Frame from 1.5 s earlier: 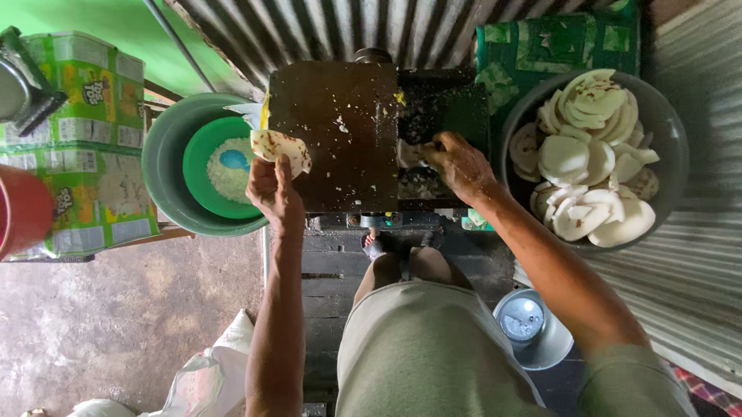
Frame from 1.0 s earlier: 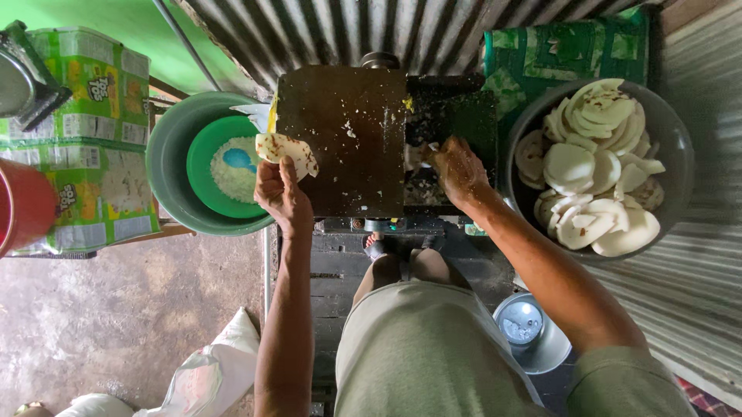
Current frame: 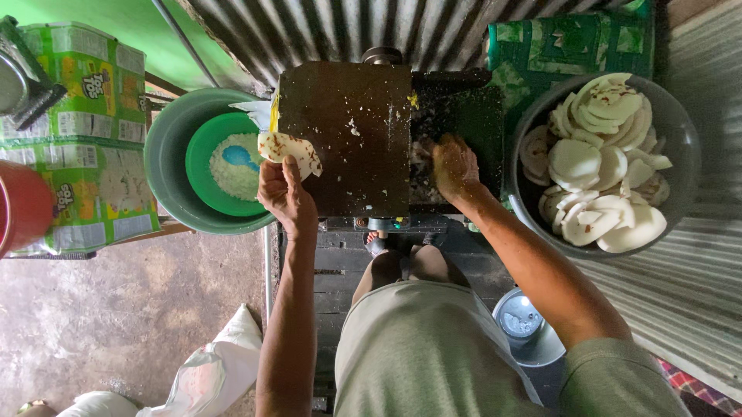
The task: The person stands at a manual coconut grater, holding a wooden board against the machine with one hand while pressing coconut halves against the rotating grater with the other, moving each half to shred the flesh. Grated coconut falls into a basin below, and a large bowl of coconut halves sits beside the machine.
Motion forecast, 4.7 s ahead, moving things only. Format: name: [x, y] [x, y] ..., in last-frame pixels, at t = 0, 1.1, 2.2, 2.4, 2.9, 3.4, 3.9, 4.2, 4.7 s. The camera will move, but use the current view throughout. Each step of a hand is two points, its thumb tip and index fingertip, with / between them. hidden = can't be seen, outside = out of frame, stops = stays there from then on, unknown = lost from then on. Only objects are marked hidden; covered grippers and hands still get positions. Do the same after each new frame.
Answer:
brown-speckled coconut slice: [291, 152] [289, 151] [422, 133] [445, 148] [425, 152] [419, 151] stops
left hand: [287, 157]/[291, 161] [284, 156]/[289, 156] [377, 168]/[368, 151] [301, 145]/[263, 136] [319, 145]/[255, 129] stops
right hand: [436, 153]/[429, 146] [427, 128]/[415, 138] [439, 158]/[441, 123] [458, 152]/[451, 125] [442, 162]/[436, 145] [442, 158]/[426, 139] [440, 157]/[427, 144] [427, 149]/[422, 140] [429, 136]/[421, 131]

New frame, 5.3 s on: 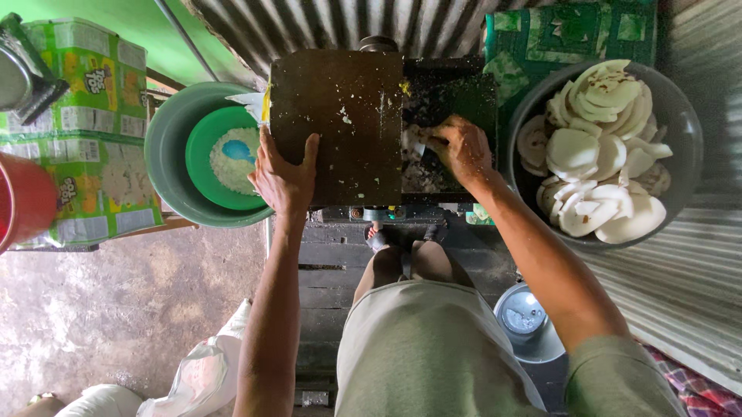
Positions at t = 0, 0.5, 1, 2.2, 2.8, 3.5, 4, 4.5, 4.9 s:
white coconut flesh piece: [532, 142] [532, 142] [532, 142] [532, 142] [532, 142] [532, 142] [524, 140] [531, 138] [562, 115]
left hand: [317, 138]/[259, 126] [317, 138]/[261, 125] [317, 139]/[260, 127] [315, 136]/[257, 125] [315, 136]/[258, 124] [307, 139]/[249, 127] [301, 141]/[253, 134] [303, 139]/[264, 141] [313, 138]/[268, 136]
right hand: [427, 142]/[427, 132] [425, 138]/[424, 132] [426, 124]/[423, 122] [414, 133]/[418, 134] [413, 131]/[410, 131] [542, 113]/[539, 104] [515, 163]/[513, 155] [518, 149]/[521, 143] [588, 126]/[588, 100]

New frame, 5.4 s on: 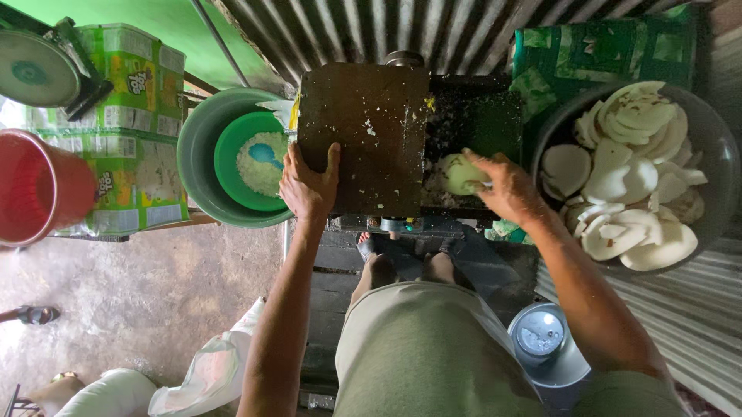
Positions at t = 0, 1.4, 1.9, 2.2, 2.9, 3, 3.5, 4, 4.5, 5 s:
white coconut flesh piece: [463, 174] [443, 162] [444, 148] [440, 148] [442, 150] [440, 150] [439, 147] stops
right hand: [471, 189]/[467, 152] [448, 174]/[444, 158] [451, 161]/[456, 144] [460, 161]/[440, 136] [471, 162]/[452, 148] [470, 161]/[450, 146] [462, 156]/[459, 156] [461, 154]/[450, 144] [467, 158]/[454, 149] [457, 152]/[447, 148]

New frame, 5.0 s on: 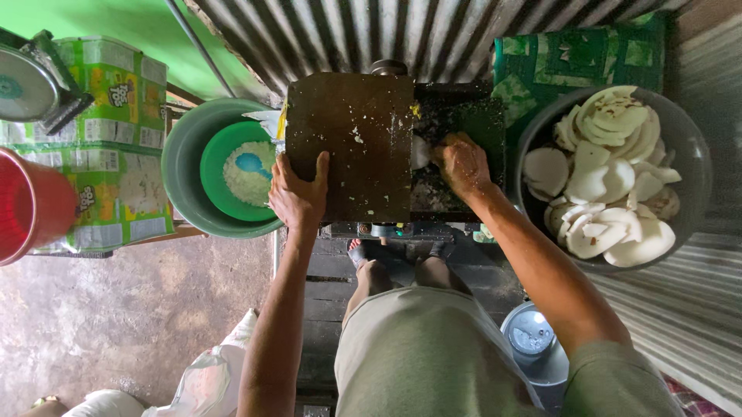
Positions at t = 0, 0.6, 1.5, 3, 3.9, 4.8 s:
round white coconut piece: [545, 171] [545, 171] [545, 171] [528, 169] [454, 147] [439, 154]
right hand: [444, 157]/[434, 153] [433, 155]/[430, 148] [428, 143]/[426, 142] [511, 170]/[518, 145] [462, 152]/[459, 125] [455, 170]/[453, 140]

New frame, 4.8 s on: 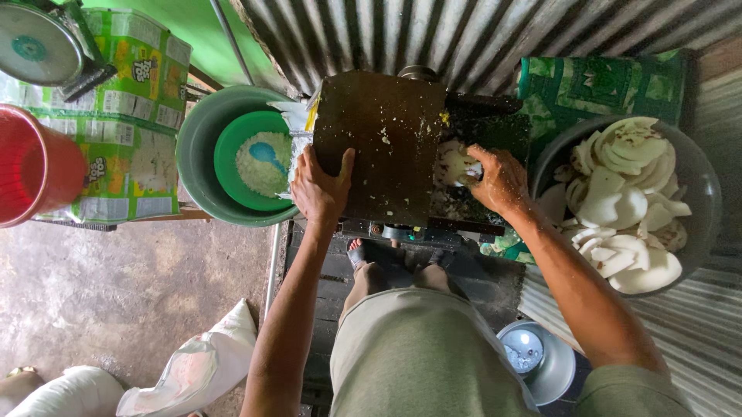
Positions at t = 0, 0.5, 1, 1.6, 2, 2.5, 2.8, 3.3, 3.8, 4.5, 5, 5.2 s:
right hand: [468, 181]/[469, 151] [463, 184]/[465, 161] [465, 183]/[465, 165] [456, 180]/[453, 157] [456, 178]/[456, 161] [467, 175]/[452, 153] [452, 171]/[457, 153] [456, 170]/[460, 165] [449, 169]/[451, 161] [446, 175]/[454, 160] [452, 180]/[462, 152] [472, 170]/[459, 149]

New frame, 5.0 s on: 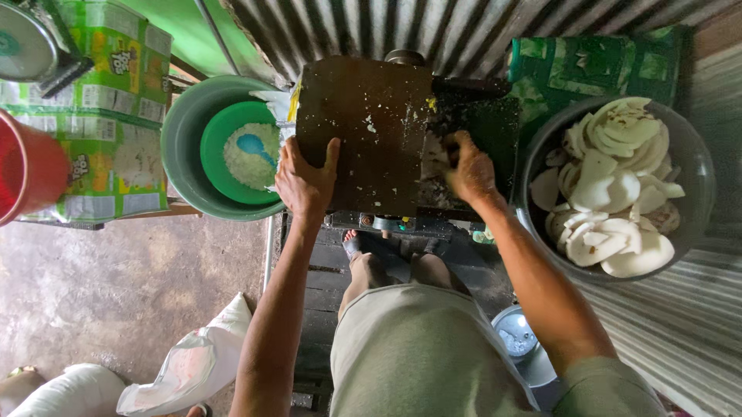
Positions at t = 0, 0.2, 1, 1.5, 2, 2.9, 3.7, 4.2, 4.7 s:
right hand: [444, 168]/[454, 139] [464, 157]/[450, 135] [445, 154]/[447, 152] [439, 146]/[446, 140] [441, 153]/[440, 143] [435, 156]/[432, 152] stops

